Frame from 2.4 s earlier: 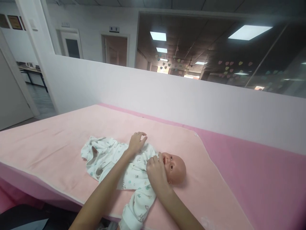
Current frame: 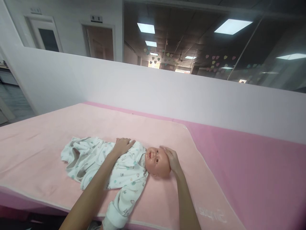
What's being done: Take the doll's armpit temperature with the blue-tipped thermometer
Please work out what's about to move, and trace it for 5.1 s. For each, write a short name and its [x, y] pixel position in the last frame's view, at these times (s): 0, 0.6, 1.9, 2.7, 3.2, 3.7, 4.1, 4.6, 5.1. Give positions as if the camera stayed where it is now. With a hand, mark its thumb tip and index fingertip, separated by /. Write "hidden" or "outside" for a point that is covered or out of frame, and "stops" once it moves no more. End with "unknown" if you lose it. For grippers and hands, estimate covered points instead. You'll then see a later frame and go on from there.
blue-tipped thermometer: hidden hidden hidden [124, 154] [149, 169] [128, 160] [127, 160] [142, 177] [153, 190]
left hand: [135, 141]/[131, 146] [135, 139]/[133, 138] [127, 145]/[130, 147] [132, 158]/[131, 159] [133, 157]/[133, 156] stops
right hand: [164, 147]/[161, 145] [163, 148]/[160, 149] [142, 149]/[140, 152] [146, 153]/[140, 157] [166, 175]/[162, 168] [145, 162]/[142, 158] [144, 162]/[141, 156] [158, 181]/[155, 177] [157, 207]/[153, 198]

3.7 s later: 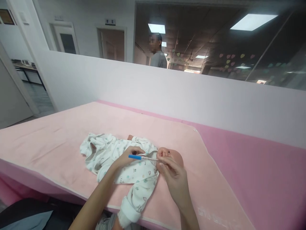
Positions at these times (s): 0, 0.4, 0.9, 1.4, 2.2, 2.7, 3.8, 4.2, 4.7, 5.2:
blue-tipped thermometer: [144, 158] [144, 158] [157, 177] [165, 191] [163, 181] stops
left hand: [144, 156]/[145, 154] [144, 157]/[145, 155] [145, 156]/[145, 155] [146, 157]/[146, 154] [145, 147]/[146, 150] [145, 152]/[144, 156] [144, 151]/[142, 157] [145, 153]/[145, 155] [144, 157]/[146, 156] [142, 155]/[144, 152]
right hand: [160, 163]/[157, 158] [160, 162]/[156, 156] [172, 183]/[169, 178] [169, 208]/[164, 198] [146, 158]/[141, 155] [146, 158]/[142, 154] stops

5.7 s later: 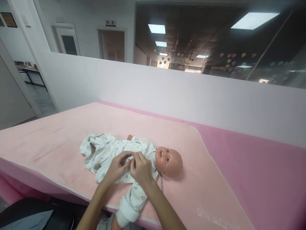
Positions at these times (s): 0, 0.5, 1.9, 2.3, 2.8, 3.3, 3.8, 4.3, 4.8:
left hand: [132, 159]/[135, 153] [132, 160]/[134, 158] [132, 163]/[133, 160] [132, 163]/[134, 159] [132, 161]/[133, 159] [130, 161]/[131, 157] [129, 159]/[130, 157] [130, 159]/[133, 160] [133, 161]/[134, 159]

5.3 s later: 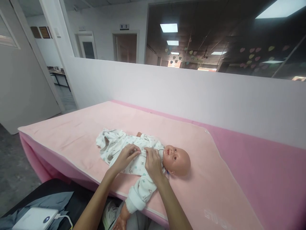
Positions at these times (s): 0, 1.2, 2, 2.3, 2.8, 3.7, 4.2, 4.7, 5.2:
left hand: [141, 151]/[141, 152] [129, 150]/[130, 152] [131, 153]/[132, 155] [132, 152]/[132, 154] [130, 149]/[133, 150] [130, 154]/[132, 152] [130, 154]/[132, 154] [127, 152]/[129, 149] [129, 145]/[130, 146]
right hand: [148, 153]/[143, 149] [131, 153]/[128, 152] [135, 154]/[130, 152] [132, 156]/[131, 154] [132, 152]/[132, 154] [134, 153]/[130, 150] [134, 152]/[130, 152] [134, 153]/[132, 151] [149, 154]/[148, 157]

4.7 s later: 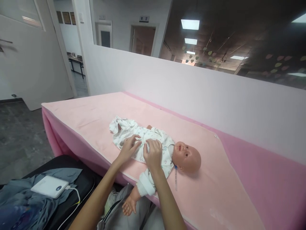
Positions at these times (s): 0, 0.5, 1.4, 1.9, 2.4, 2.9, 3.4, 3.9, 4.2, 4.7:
blue-tipped thermometer: [176, 178] [176, 178] [176, 178] [176, 178] [176, 178] [175, 180] [183, 186] [196, 161] [202, 134] [229, 117]
left hand: [140, 141]/[141, 139] [142, 135]/[142, 137] [149, 141]/[142, 144] [148, 138]/[141, 142] [142, 137]/[141, 136] [129, 143]/[130, 134] [131, 149]/[131, 140] [131, 149]/[132, 140] stops
right hand: [146, 144]/[145, 142] [161, 147]/[160, 149] [159, 143]/[159, 146] [160, 144]/[163, 150] [180, 144]/[176, 144] [177, 185]/[178, 188] [197, 186]/[196, 197] [220, 161]/[225, 181] [233, 125]/[246, 144] [214, 120]/[230, 134]

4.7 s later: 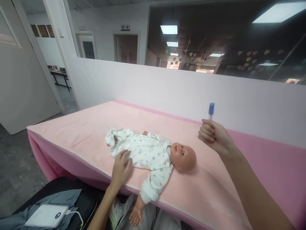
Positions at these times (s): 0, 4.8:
blue-tipped thermometer: [211, 116] [177, 174]
left hand: [129, 158]/[131, 151] [163, 148]/[164, 152]
right hand: [199, 121]/[213, 132] [165, 151]/[163, 149]

